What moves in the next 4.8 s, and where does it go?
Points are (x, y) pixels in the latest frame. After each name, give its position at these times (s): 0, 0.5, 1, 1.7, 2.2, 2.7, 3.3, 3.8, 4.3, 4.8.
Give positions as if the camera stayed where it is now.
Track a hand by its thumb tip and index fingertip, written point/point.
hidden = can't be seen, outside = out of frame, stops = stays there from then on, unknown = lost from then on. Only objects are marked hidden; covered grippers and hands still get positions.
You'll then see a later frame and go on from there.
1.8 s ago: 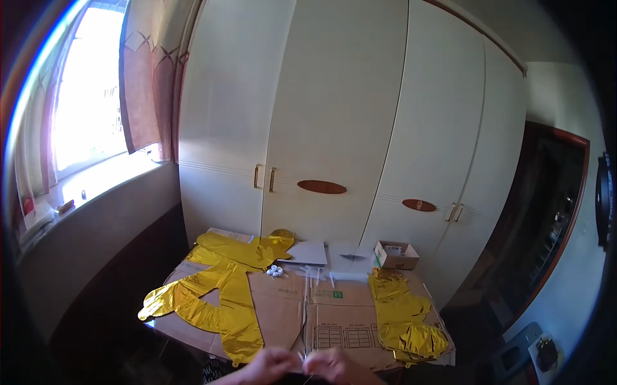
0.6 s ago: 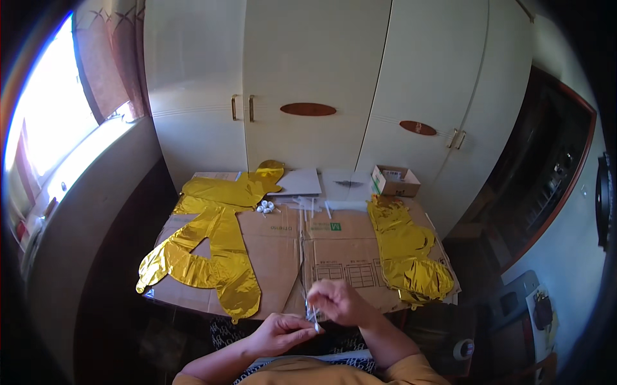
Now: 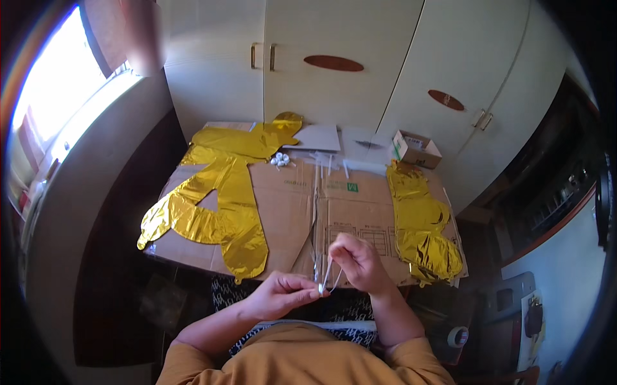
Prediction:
white ribbon coil: (321, 288) (304, 257) (298, 251) (303, 253) (308, 269) (304, 272) (300, 275) (283, 210) (294, 170) (289, 164)
left hand: (311, 284)/(319, 285) (301, 263)/(305, 264) (297, 262)/(307, 261) (296, 255)/(309, 255) (305, 276)/(310, 276) (299, 277)/(307, 274) (295, 278)/(301, 279) (279, 214)/(285, 214) (261, 248)/(272, 239) (255, 299)/(264, 293)
right hand: (323, 266)/(326, 270) (315, 278)/(318, 283) (305, 272)/(311, 274) (307, 261)/(308, 262) (316, 272)/(322, 268) (315, 272)/(315, 270) (308, 284)/(303, 269) (286, 219)/(290, 217) (295, 169)/(297, 171) (321, 216)/(321, 210)

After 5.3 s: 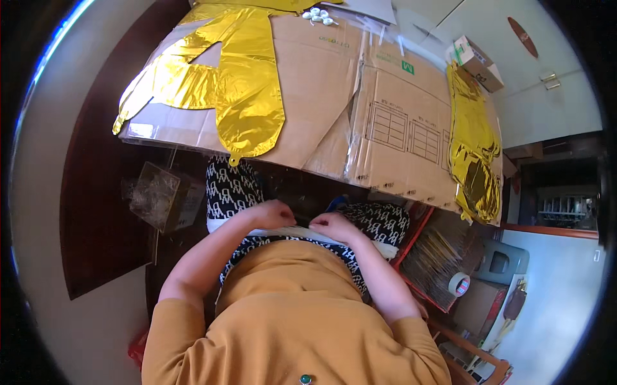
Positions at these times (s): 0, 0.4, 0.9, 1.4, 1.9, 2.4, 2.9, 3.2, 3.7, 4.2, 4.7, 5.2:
white ribbon coil: hidden (296, 221) (314, 240) (303, 192) (337, 197) (350, 218) (344, 206) (342, 214) (325, 163) (318, 140) (310, 125) (315, 122)
left hand: (291, 223)/(290, 221) (290, 218)/(289, 217) (304, 241)/(312, 237) (295, 163)/(301, 157) (320, 209)/(326, 211) (333, 208)/(331, 215) (324, 190)/(327, 191) (325, 202)/(320, 206) (317, 167)/(323, 166) (309, 152)/(309, 155) (322, 167)/(331, 167) (324, 154)/(333, 154)
right hand: (312, 226)/(313, 224) (304, 219)/(306, 217) (323, 225)/(295, 218) (319, 236)/(313, 231) (350, 184)/(353, 183) (354, 192)/(355, 193) (348, 196)/(348, 198) (341, 191)/(346, 196) (330, 189)/(336, 192) (336, 198)/(341, 199) (330, 205)/(335, 208) (332, 191)/(336, 191)

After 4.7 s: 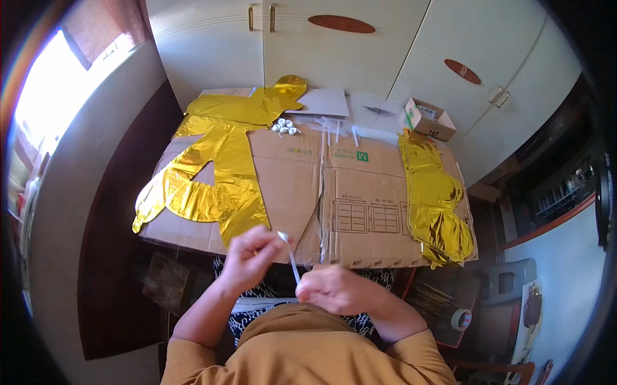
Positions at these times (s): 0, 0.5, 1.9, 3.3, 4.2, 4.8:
white ribbon coil: (284, 238) (288, 235) (308, 247) (315, 274) (290, 138) (286, 138)
left hand: (295, 264)/(302, 263) (295, 256)/(302, 254) (304, 254)/(312, 254) (308, 265)/(314, 274) (253, 256)/(261, 244) (278, 296)/(278, 292)
right hand: (305, 287)/(309, 288) (304, 278)/(308, 278) (312, 267)/(317, 267) (320, 281)/(323, 269) (301, 135)/(302, 139) (314, 303)/(315, 299)

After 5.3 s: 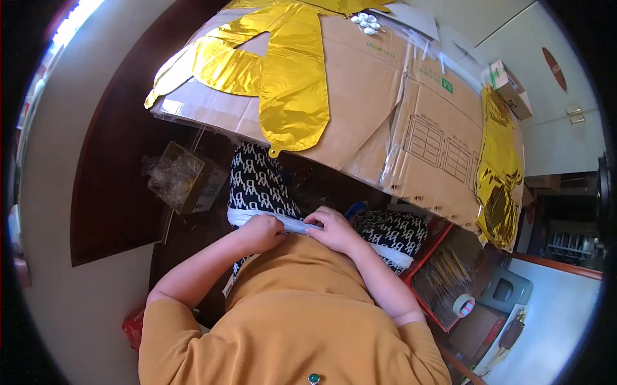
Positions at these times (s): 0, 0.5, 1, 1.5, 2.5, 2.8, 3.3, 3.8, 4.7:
white ribbon coil: hidden (282, 228) (311, 220) (366, 220) (379, 208) (377, 197) (355, 158) (357, 194) (346, 133)
left hand: (282, 239)/(280, 232) (277, 226)/(279, 220) (311, 226)/(311, 216) (361, 237)/(375, 202) (346, 209)/(353, 202) (347, 188)/(355, 184) (355, 188)/(355, 185) (359, 192)/(365, 192) (351, 161)/(352, 165)
right hand: (309, 230)/(309, 222) (290, 239)/(284, 231) (317, 212)/(316, 215) (378, 230)/(381, 229) (411, 219)/(413, 217) (388, 228)/(387, 227) (371, 211)/(375, 213) (374, 201)/(376, 205) (371, 193)/(370, 195)

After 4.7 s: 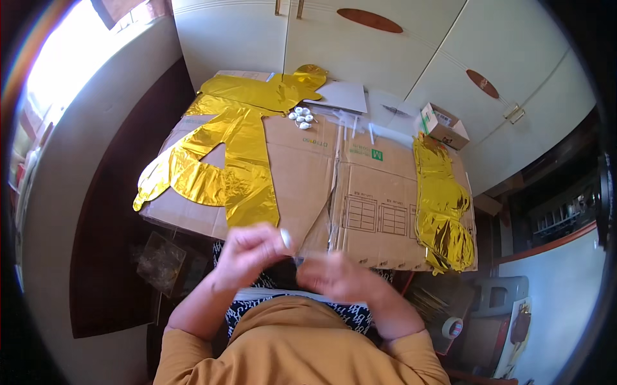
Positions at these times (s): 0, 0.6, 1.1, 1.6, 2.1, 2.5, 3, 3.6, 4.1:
white ribbon coil: (285, 238) (291, 224) (293, 234) (309, 252) (323, 264) (297, 224) (325, 254) (322, 256) (302, 206)
left hand: (291, 257)/(294, 258) (292, 243)/(298, 238) (300, 253)/(305, 255) (308, 254)/(313, 257) (315, 262)/(320, 267) (294, 235)/(305, 235) (315, 254)/(324, 253) (314, 256)/(322, 258) (282, 214)/(294, 209)
right hand: (310, 274)/(310, 275) (310, 277)/(312, 276) (307, 265)/(313, 268) (313, 259)/(316, 263) (324, 242)/(326, 243) (314, 261)/(320, 262) (324, 245)/(332, 248) (338, 256)/(340, 241) (311, 205)/(312, 202)

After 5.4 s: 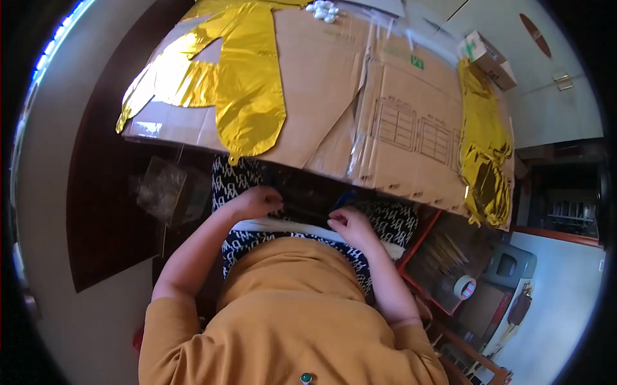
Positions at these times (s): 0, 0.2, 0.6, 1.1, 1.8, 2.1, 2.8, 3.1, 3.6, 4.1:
white ribbon strand: hidden hidden (295, 216) (299, 212) (298, 211) (301, 213) (298, 213) (308, 209) (317, 240) (296, 228)
left hand: (282, 208)/(280, 203) (286, 222)/(283, 218) (288, 212)/(287, 212) (291, 208)/(291, 206) (291, 207)/(290, 205) (293, 212)/(292, 210) (293, 207)/(292, 205) (293, 201)/(292, 198) (309, 250)/(307, 243) (269, 233)/(269, 234)
right hand: (330, 223)/(332, 218) (316, 226)/(319, 222) (302, 224)/(304, 220) (306, 213)/(307, 211) (306, 213)/(308, 212) (307, 213)/(308, 212) (306, 220)/(307, 217) (312, 219)/(316, 208) (320, 243)/(321, 240) (317, 219)/(313, 225)

